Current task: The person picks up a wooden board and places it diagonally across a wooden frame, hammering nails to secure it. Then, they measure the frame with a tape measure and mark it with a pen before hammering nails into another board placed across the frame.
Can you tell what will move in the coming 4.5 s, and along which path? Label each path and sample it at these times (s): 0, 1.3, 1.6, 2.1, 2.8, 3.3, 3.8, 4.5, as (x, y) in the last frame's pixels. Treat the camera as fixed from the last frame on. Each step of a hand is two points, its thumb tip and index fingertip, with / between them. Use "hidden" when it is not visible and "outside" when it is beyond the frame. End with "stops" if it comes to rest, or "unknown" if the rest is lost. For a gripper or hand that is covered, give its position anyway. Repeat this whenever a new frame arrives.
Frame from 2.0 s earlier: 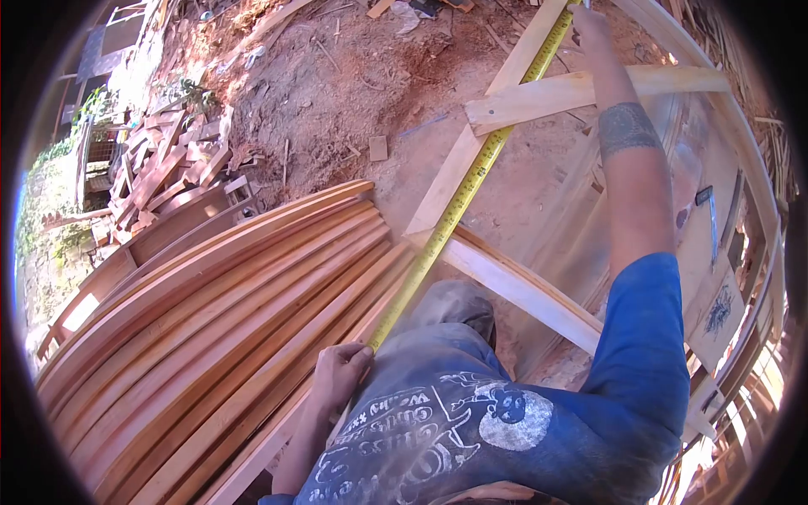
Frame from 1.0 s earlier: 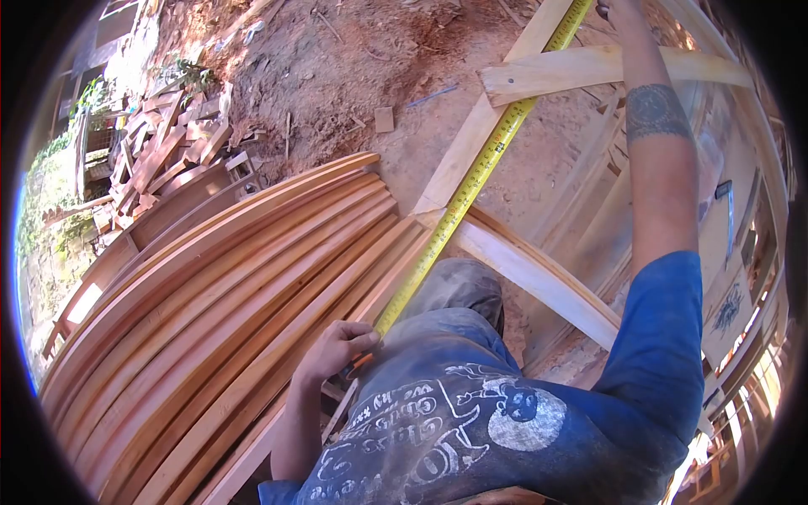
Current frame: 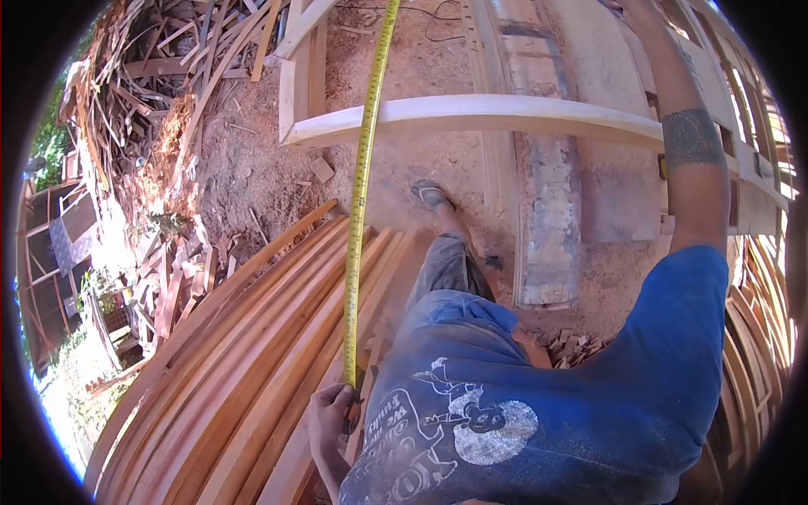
orange and black tape measure with yellow blade: (347, 407) (562, 387) (653, 385) (703, 362) (749, 272) (749, 254) stops
blue and white pen: hidden hidden hidden hidden (711, 30) (703, 19) (696, 10) (751, 128)
left hand: (348, 390)/(357, 397) (563, 370)/(559, 373) (655, 374)/(650, 376) (709, 349)/(702, 350) (751, 261)/(746, 266) (751, 245)/(745, 251) stops
right hand: outside (760, 127)/(753, 128) (766, 126)/(760, 128) unknown

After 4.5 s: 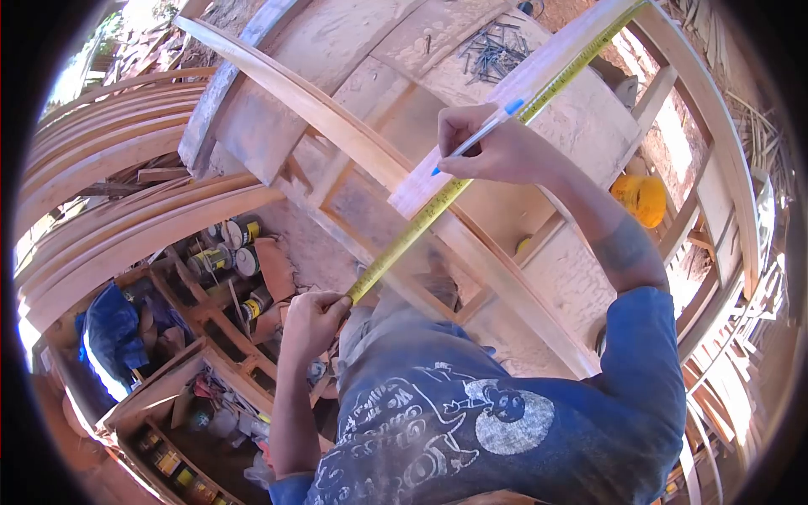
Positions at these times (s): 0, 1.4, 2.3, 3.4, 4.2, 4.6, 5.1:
orange and black tape measure with yellow blade: (335, 313) (333, 313) (362, 414) (506, 495) (576, 483) (594, 476) (595, 475)
blue and white pen: (478, 135) (476, 145) (494, 435) (646, 434) (721, 388) hidden hidden
left hand: (346, 301)/(343, 301) (347, 302)/(342, 302) (374, 401)/(366, 402) (516, 489)/(513, 486) (585, 478)/(579, 477) (599, 473)/(593, 474) (601, 471)/(596, 471)
right hand: (445, 162)/(459, 156) (442, 167)/(473, 158) (478, 441)/(469, 433) (646, 434)/(650, 429) (725, 384)/(718, 377) (731, 346)/(726, 343) (731, 336)/(727, 335)

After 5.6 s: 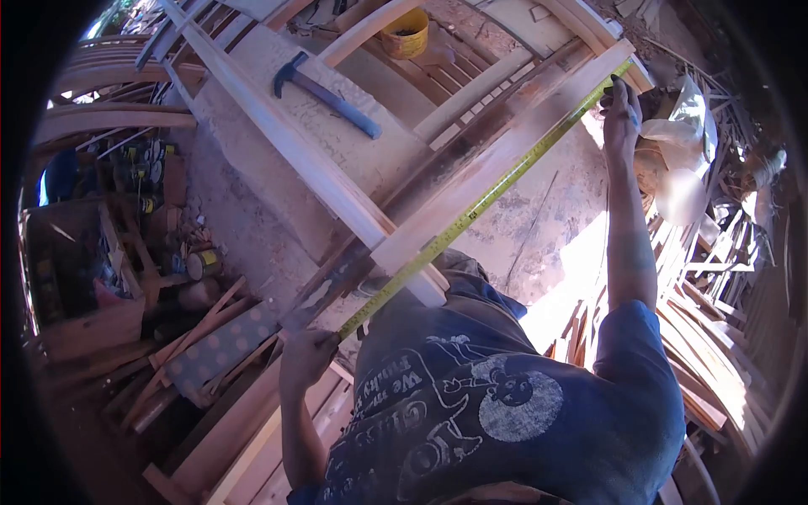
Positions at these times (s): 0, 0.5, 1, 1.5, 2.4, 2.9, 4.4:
blue and white pen: hidden (456, 209) (451, 216) (453, 216) (509, 195) (541, 159) (536, 160)
right hand: (619, 83)/(609, 78) (420, 231)/(443, 223) (420, 233)/(442, 223) (418, 236)/(441, 227) (464, 194)/(470, 190) (503, 149)/(504, 150) (499, 150)/(499, 150)

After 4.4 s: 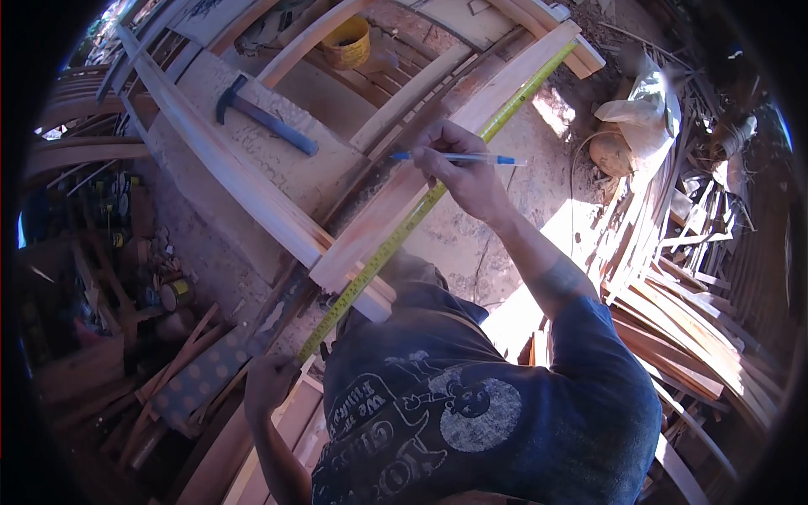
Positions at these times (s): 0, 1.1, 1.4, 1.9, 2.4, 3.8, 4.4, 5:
orange and black tape measure with yellow blade: (285, 371) (277, 363) (277, 364) (276, 363) (278, 365) (168, 408) (102, 116) (206, 14)
blue and white pen: (460, 158) (376, 223) (376, 224) (376, 226) (379, 214) hidden hidden hidden
left hand: (294, 364)/(293, 366) (287, 356)/(285, 356) (287, 356)/(284, 358) (287, 356)/(284, 356) (287, 358)/(285, 357) (143, 393)/(154, 381) (116, 258)/(120, 257) (106, 115)/(110, 118)
right hand: (416, 153)/(418, 153) (350, 252)/(367, 240) (348, 250)/(368, 238) (345, 250)/(369, 238) (342, 230)/(372, 228) (167, 396)/(154, 376) (92, 140)/(99, 104) (193, 26)/(216, 7)

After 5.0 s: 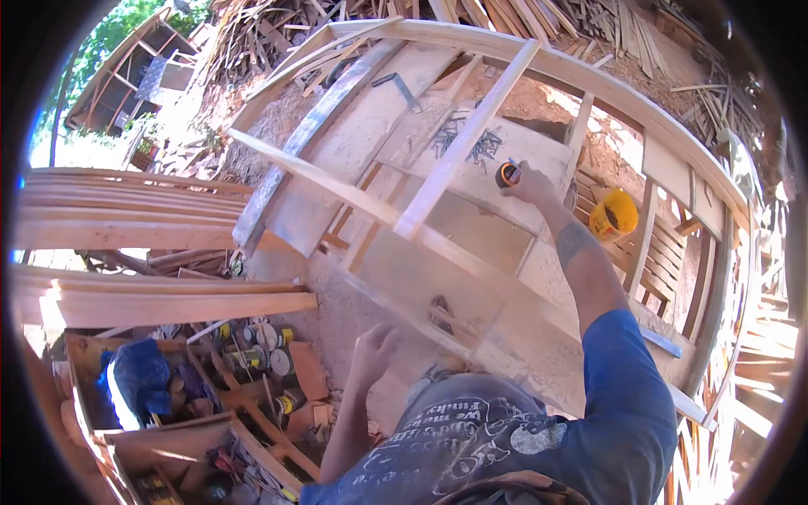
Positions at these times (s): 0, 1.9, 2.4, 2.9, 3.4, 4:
claw hammer with wooden handle: (656, 340) (656, 340) (639, 332) (595, 344) (557, 385) (575, 390)
small metal nail: hidden hidden (394, 172) hidden hidden (346, 242)
left hand: (397, 331)/(397, 332) (429, 121)/(433, 114) (399, 160)/(403, 160) (454, 195)/(430, 183) (440, 230)/(422, 213) (345, 237)/(350, 227)
right hand: (503, 194)/(523, 169) (585, 306)/(583, 313) (646, 340)/(648, 326) (594, 347)/(604, 343) (554, 387)/(558, 380) (562, 409)/(571, 401)

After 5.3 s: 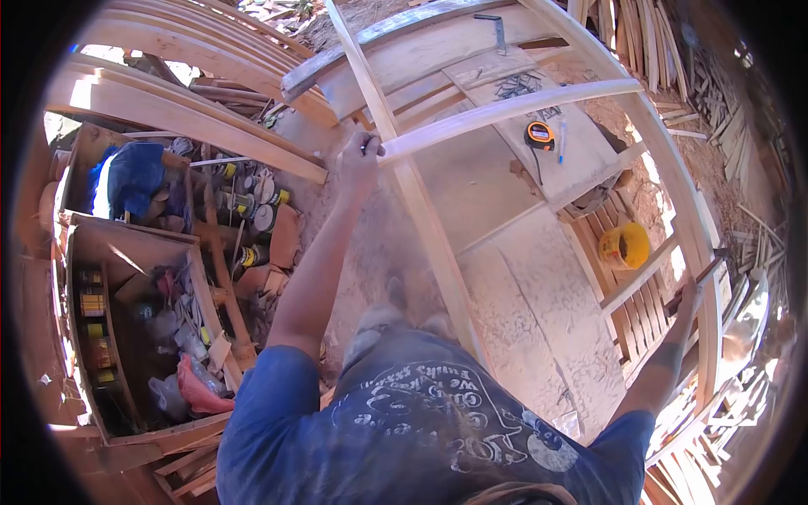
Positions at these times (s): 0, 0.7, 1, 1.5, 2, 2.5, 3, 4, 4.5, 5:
claw hammer with wooden handle: (696, 284) (699, 283) (709, 273) (536, 160) (403, 124) (414, 140) (467, 165) (449, 223) (482, 201) (445, 221)
small metal nail: (374, 148) (390, 143) stops
left hand: (375, 139)/(376, 142) (391, 138)/(390, 134) (389, 141)/(389, 136) (389, 143)/(388, 134) (389, 143)/(390, 137) (390, 146)/(392, 138) (382, 137)/(382, 144) (379, 135)/(384, 152) stops
right hand: (691, 275)/(685, 285) (693, 278)/(687, 287) (703, 266)/(695, 275) (550, 194)/(551, 197) (442, 156)/(459, 156) (443, 158)/(461, 159) (484, 186)/(493, 199) (469, 257)/(483, 252) (489, 226)/(495, 234) (468, 255)/(482, 250)

